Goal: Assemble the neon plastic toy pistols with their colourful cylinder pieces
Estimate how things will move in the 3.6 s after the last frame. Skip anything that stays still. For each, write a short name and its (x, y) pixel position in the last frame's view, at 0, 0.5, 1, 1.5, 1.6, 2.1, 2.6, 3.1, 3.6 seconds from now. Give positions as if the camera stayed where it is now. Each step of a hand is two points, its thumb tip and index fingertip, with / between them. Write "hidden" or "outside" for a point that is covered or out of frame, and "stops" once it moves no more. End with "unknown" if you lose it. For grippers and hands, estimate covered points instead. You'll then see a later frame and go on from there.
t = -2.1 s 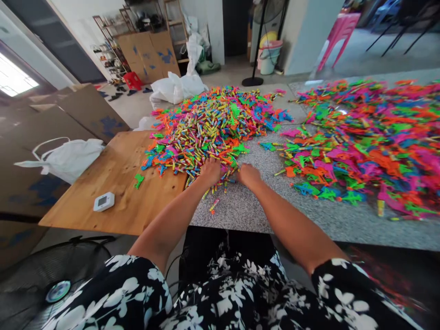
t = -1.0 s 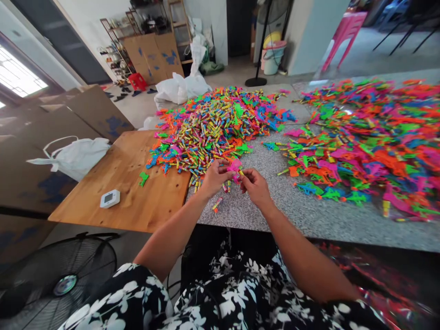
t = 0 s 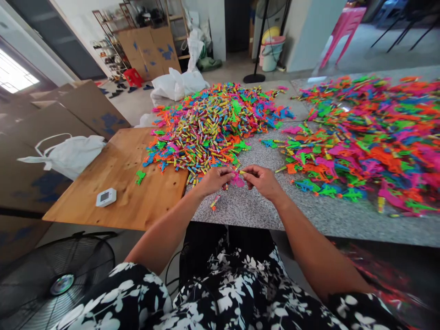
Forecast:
blue toy pistol: hidden hidden hidden (222, 171) (222, 171) (224, 175) (226, 170) (229, 175) (235, 181)
striped cylinder piece: hidden hidden hidden (233, 180) (235, 178) (238, 178) (236, 167) (234, 170) (240, 176)
left hand: (237, 175)/(234, 180) (241, 176)/(239, 181) (223, 167)/(225, 164) (219, 176)/(219, 165) (221, 178)/(220, 166) (225, 181)/(216, 175) (227, 176)/(229, 168) (228, 173)/(232, 172) (235, 177)/(235, 178)
right hand: (241, 174)/(241, 175) (243, 181)/(244, 182) (279, 155)/(275, 157) (235, 182)/(235, 183) (236, 181)/(237, 183) (237, 182)/(239, 179) (235, 169)/(235, 167) (235, 171)/(236, 170) (240, 180)/(241, 179)

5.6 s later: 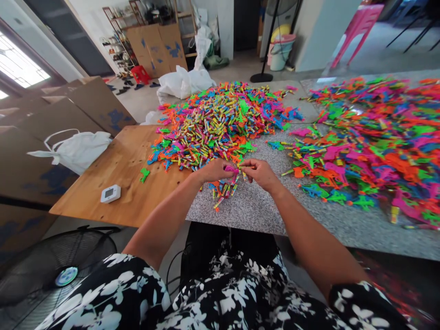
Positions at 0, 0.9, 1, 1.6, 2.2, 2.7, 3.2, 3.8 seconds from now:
orange toy pistol: hidden hidden hidden (215, 180) (218, 168) (223, 170) (227, 175) hidden
striped cylinder piece: hidden hidden hidden hidden (232, 171) (232, 174) (237, 179) hidden
right hand: (240, 168)/(239, 168) (238, 170)/(243, 173) (236, 169)/(243, 173) (236, 185)/(240, 189) (228, 172)/(229, 172) (231, 175)/(230, 174) (235, 182)/(234, 181) (266, 162)/(266, 164)

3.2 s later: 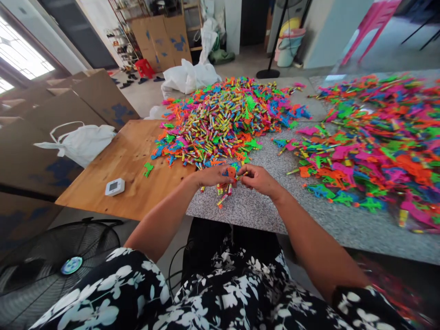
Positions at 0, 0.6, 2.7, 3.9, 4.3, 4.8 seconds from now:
green toy pistol: hidden hidden hidden (237, 177) (236, 179) (242, 186)
yellow striped cylinder piece: hidden hidden hidden (240, 170) (241, 172) (247, 179)
left hand: (237, 183)/(234, 182) (234, 169)/(231, 163) (248, 160)/(247, 155) (235, 174)/(235, 176) (234, 175)/(235, 177) (242, 183)/(240, 184)
right hand: (239, 179)/(238, 178) (272, 160)/(271, 162) (311, 158)/(305, 163) (242, 170)/(239, 171) (244, 171)/(244, 177) (247, 181)/(255, 190)

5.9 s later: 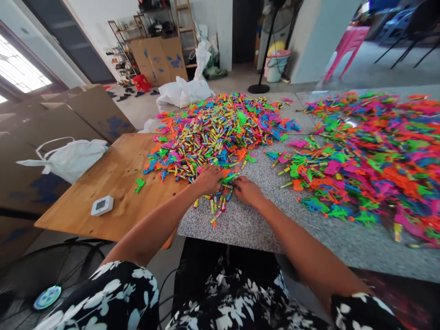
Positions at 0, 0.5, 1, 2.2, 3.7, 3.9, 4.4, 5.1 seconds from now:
green toy pistol: (228, 180) (223, 166) (235, 180) (235, 197) hidden hidden hidden hidden
striped cylinder piece: hidden (232, 184) (253, 174) (239, 187) hidden hidden hidden hidden
left hand: (220, 184)/(222, 180) (221, 176)/(217, 176) (230, 190)/(228, 189) (237, 194)/(229, 199) (239, 185)/(234, 186) (239, 186)/(234, 186) (240, 193)/(233, 195) (240, 191)/(233, 199)
right hand: (235, 188)/(231, 186) (232, 187)/(235, 190) (247, 173)/(250, 174) (241, 188)/(239, 188) (245, 183)/(247, 180) (244, 184)/(243, 180) (242, 183)/(244, 185) (248, 179)/(251, 182)

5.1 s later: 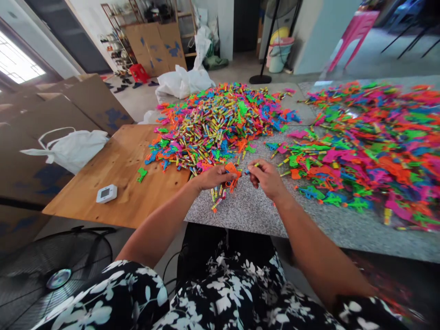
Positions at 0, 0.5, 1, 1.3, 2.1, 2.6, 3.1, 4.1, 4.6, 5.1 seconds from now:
orange toy pistol: (233, 173) (235, 176) (303, 146) hidden hidden hidden hidden hidden hidden hidden
blue-tipped cylinder piece: (250, 170) (251, 172) (288, 161) hidden hidden hidden hidden hidden hidden hidden
left hand: (241, 177)/(233, 185) (243, 182)/(236, 188) (219, 168)/(217, 162) (224, 168)/(224, 160) (220, 175)/(218, 164) (218, 174)/(218, 165) (211, 175)/(213, 163) (230, 167)/(227, 151) (232, 165)/(231, 152) (234, 166)/(232, 153)
right hand: (248, 166)/(250, 169) (245, 171)/(248, 175) (297, 151)/(291, 158) (239, 171)/(238, 169) (242, 181)/(242, 179) (238, 177)/(240, 176) (235, 181)/(239, 181) (240, 174)/(237, 174) (244, 173)/(243, 178) (244, 174)/(244, 178)

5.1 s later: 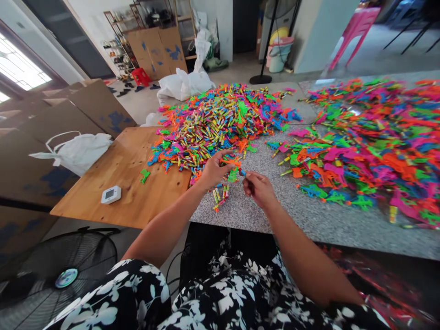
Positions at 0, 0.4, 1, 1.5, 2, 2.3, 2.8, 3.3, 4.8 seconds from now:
blue-tipped cylinder piece: (243, 173) (247, 184) hidden hidden hidden hidden hidden hidden hidden
pink toy pistol: hidden hidden hidden hidden hidden hidden (205, 167) (208, 168) (218, 182)
blue-tipped cylinder piece: hidden hidden hidden hidden hidden (218, 168) (220, 169) (222, 172) (224, 176)
left hand: (235, 165)/(233, 153) (237, 170)/(234, 157) (208, 181)/(200, 174) (212, 178)/(204, 169) (204, 176)/(198, 174) (207, 178)/(200, 176) (211, 171)/(210, 173) (217, 175)/(214, 172) (223, 185)/(216, 189)
right hand: (245, 173)/(245, 177) (248, 180)/(247, 184) (233, 183)/(232, 182) (236, 183)/(234, 181) (227, 176)/(227, 176) (218, 172)/(221, 169) (222, 168)/(224, 168) (223, 173)/(227, 171) (226, 175)/(223, 175)

